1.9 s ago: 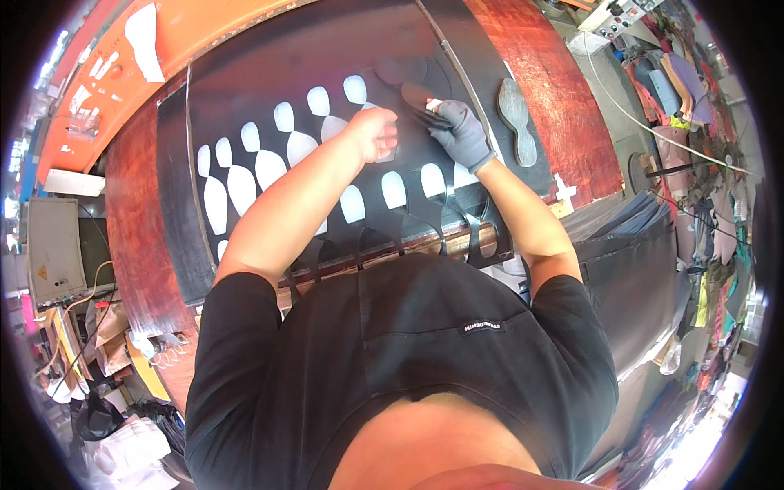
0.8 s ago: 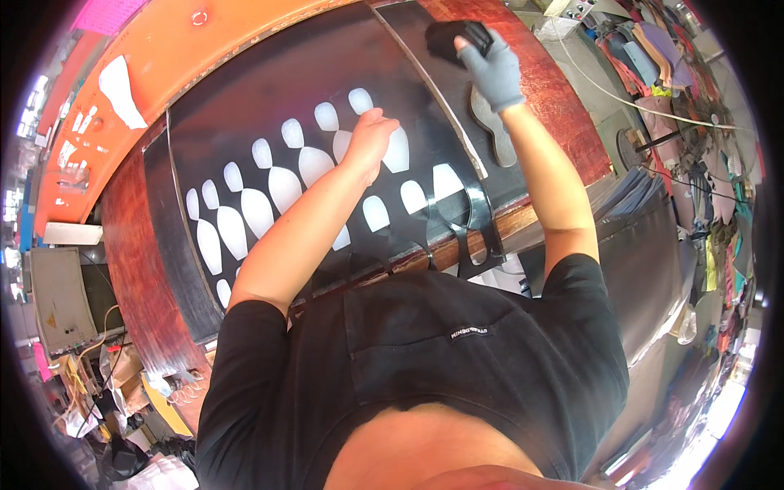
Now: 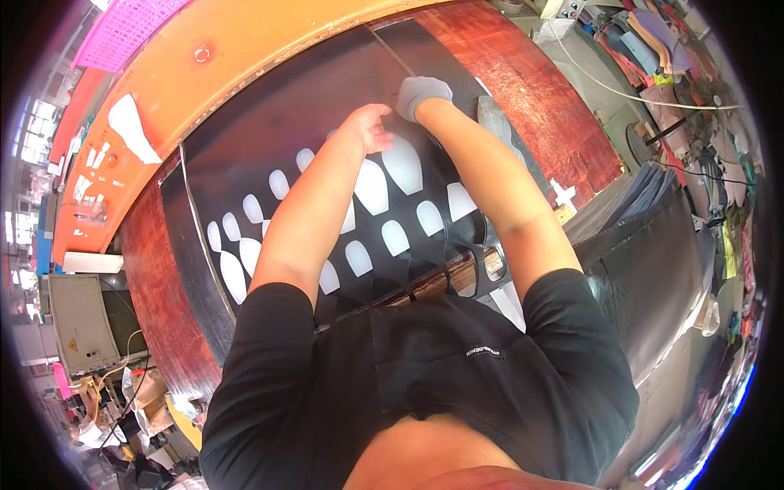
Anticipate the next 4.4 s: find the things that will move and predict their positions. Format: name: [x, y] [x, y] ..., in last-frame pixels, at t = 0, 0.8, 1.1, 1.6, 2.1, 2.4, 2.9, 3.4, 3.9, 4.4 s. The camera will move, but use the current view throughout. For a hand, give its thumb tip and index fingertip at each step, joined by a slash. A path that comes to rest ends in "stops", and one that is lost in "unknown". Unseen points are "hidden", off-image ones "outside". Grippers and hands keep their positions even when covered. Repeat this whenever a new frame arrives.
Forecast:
stack of black cut insoles: hidden [419, 125] [423, 126] [534, 36] [326, 254] [308, 274] [334, 257] [339, 269] [333, 265] [331, 261]
left hand: [390, 107]/[379, 119] [382, 109]/[394, 112] [381, 111]/[394, 110] [381, 108]/[379, 114] [338, 185]/[342, 173] [257, 204]/[278, 180] [323, 198]/[319, 191] [319, 228]/[316, 207] [319, 207]/[317, 198] [317, 213]/[317, 204]
right hand: [409, 99]/[411, 98] [398, 112]/[408, 89] [419, 104]/[420, 84] [548, 42]/[553, 21] [383, 228]/[382, 179] [379, 212]/[368, 179] [376, 225]/[363, 200] [377, 223]/[371, 204] [379, 220]/[368, 191] [383, 223]/[372, 206]

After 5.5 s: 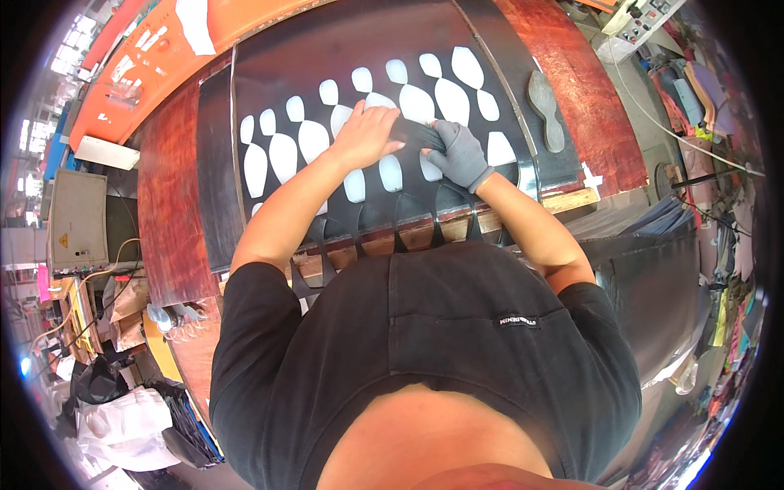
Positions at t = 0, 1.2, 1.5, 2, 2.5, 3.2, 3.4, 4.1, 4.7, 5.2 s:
stack of black cut insoles: [410, 134] [179, 221] [179, 225] [170, 232] stops
black sheet with sole-shaped cutouts: [370, 122] [370, 122] [370, 122] [370, 122] [387, 118] [386, 166] [391, 165] [379, 153] [382, 137] [379, 129]
left hand: [398, 144]/[397, 113] [181, 217]/[183, 229] [174, 220]/[165, 234] [257, 216]/[244, 202] [258, 221]/[251, 220] [303, 298]/[309, 304] [308, 282]/[307, 287] [261, 234]/[256, 228] [261, 173]/[256, 185] [272, 181]/[271, 170]
right hand: [427, 152]/[433, 122] [426, 141]/[429, 124] [243, 275]/[218, 272] [270, 432]/[238, 422] [501, 145]/[517, 126] [540, 241]/[543, 245] [535, 238]/[539, 239] [554, 193]/[569, 181] [526, 113]/[533, 114] [520, 114]/[534, 111]

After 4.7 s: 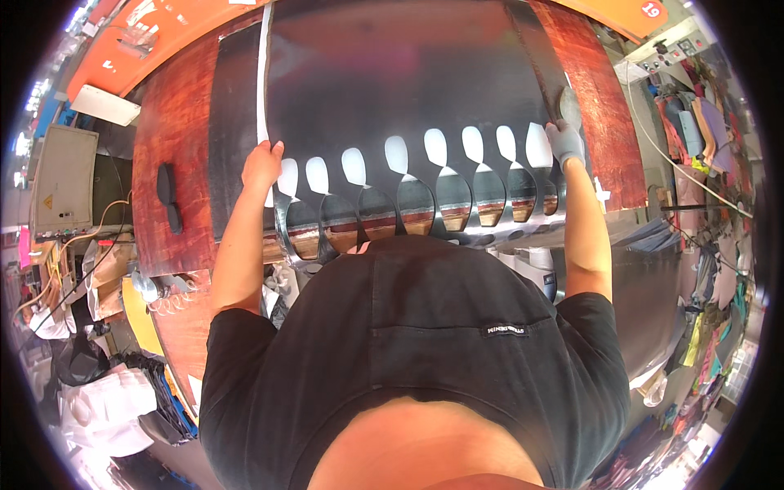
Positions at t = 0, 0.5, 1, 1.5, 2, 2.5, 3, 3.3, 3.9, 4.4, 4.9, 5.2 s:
sole-shaped metal cutting die: [570, 110] [570, 110] [566, 111] [422, 75] [314, 125] [306, 102] [309, 101] [318, 100] [289, 102] [287, 109] [281, 111] [279, 109]
left hand: [282, 141]/[273, 153] [295, 151]/[296, 139] [290, 153]/[289, 140] [306, 158]/[300, 143] [298, 159]/[285, 131] [295, 159]/[287, 137] [294, 165]/[286, 150] [296, 164]/[286, 150] [299, 161]/[291, 147] [298, 162]/[289, 148] [295, 164]/[286, 149] [289, 196]/[273, 176]
right hand: [550, 124]/[555, 126] [545, 125]/[556, 124] [556, 124]/[572, 114] [426, 89]/[430, 54] [347, 92]/[324, 104] [318, 123]/[339, 82] [314, 95]/[347, 72] [321, 87]/[348, 87] [294, 82]/[319, 74] [294, 91]/[317, 80] [296, 90]/[319, 78] [475, 129]/[493, 117]

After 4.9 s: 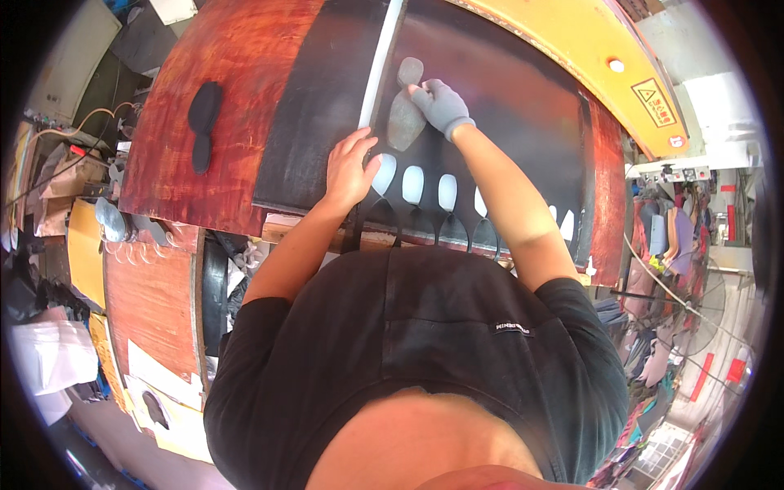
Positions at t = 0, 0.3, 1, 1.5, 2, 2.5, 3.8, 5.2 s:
sole-shaped metal cutting die: [408, 105] [412, 104] [412, 104] [412, 104] [412, 104] [412, 104] [412, 104] [394, 224]
black sheet with sole-shaped cutouts: [480, 157] [480, 157] [480, 168] [456, 192] [450, 231] [454, 235] [417, 376] [417, 376]
red wooden sliding table with black mat: [435, 137] [435, 137] [442, 128] [447, 135] [427, 172] [433, 173] [391, 335] [391, 335]
left hand: [378, 159]/[373, 139] [366, 189]/[355, 161] [344, 197]/[330, 202] [331, 178]/[312, 184] [324, 179]/[304, 189] [322, 181]/[305, 187] [317, 314]/[317, 300] [325, 315]/[325, 299]
right hand: [410, 89]/[425, 88] [533, 195]/[545, 189] [541, 247]/[546, 247] [614, 266]/[612, 256] [566, 245]/[564, 245] [568, 243]/[565, 243] [474, 332]/[497, 314] [371, 311]/[390, 282]

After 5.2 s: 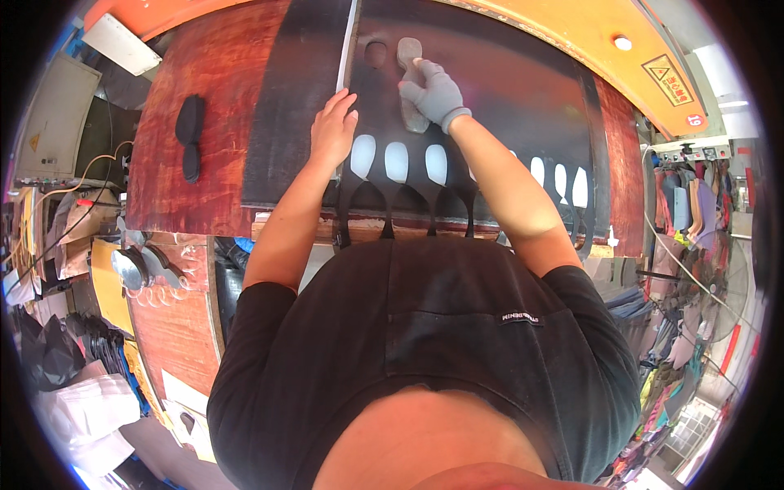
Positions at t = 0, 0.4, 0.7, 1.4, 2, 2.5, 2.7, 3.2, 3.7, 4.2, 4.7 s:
sole-shaped metal cutting die: [413, 86] outside outside outside outside outside outside outside outside stops
black sheet with sole-shaped cutouts: [468, 132] [468, 132] [474, 92] [461, 76] [464, 68] [449, 41] [450, 35] [453, 6] stops
red wooden sliding table with black mat: [426, 122] [426, 122] [443, 86] [460, 62] [487, 59] [429, 10] [424, 5] outside stops
left hand: [354, 115]/[353, 97] [341, 178]/[328, 156] [350, 157]/[332, 166] [335, 35]/[319, 44] [323, 34]/[305, 41] [333, 25]/[314, 33] [339, 24]/[323, 28] outside outside stops
right hand: [401, 87]/[416, 65] [530, 190]/[543, 177] [522, 166]/[532, 156] [589, 55]/[581, 56] [555, 85]/[552, 97] [572, 103]/[571, 112] [576, 114]/[575, 122] outside outside outside outside

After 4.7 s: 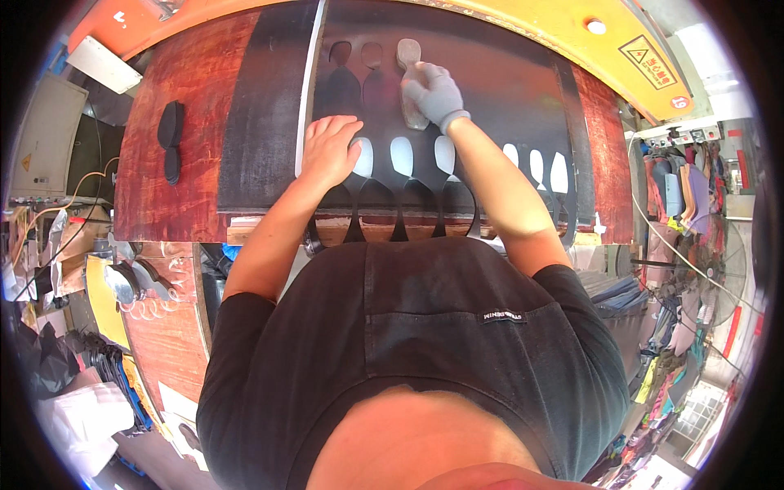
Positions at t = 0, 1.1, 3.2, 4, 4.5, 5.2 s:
sole-shaped metal cutting die: [414, 85] [406, 90] [406, 90] [451, 222] [450, 218] [444, 216]
black sheet with sole-shaped cutouts: [439, 125] [438, 165] [433, 321] stops
red wooden sliding table with black mat: [399, 118] [435, 155] [401, 295] stops
left hand: [358, 144]/[360, 124] [309, 199]/[294, 212] [344, 382]/[338, 391] [348, 391]/[339, 398] [362, 362]/[350, 349] [372, 344]/[365, 323]
right hand: [404, 87]/[418, 66] [548, 198]/[556, 193] [517, 300]/[532, 284] [453, 314]/[448, 288] [467, 307]/[457, 281] [441, 315]/[453, 274]

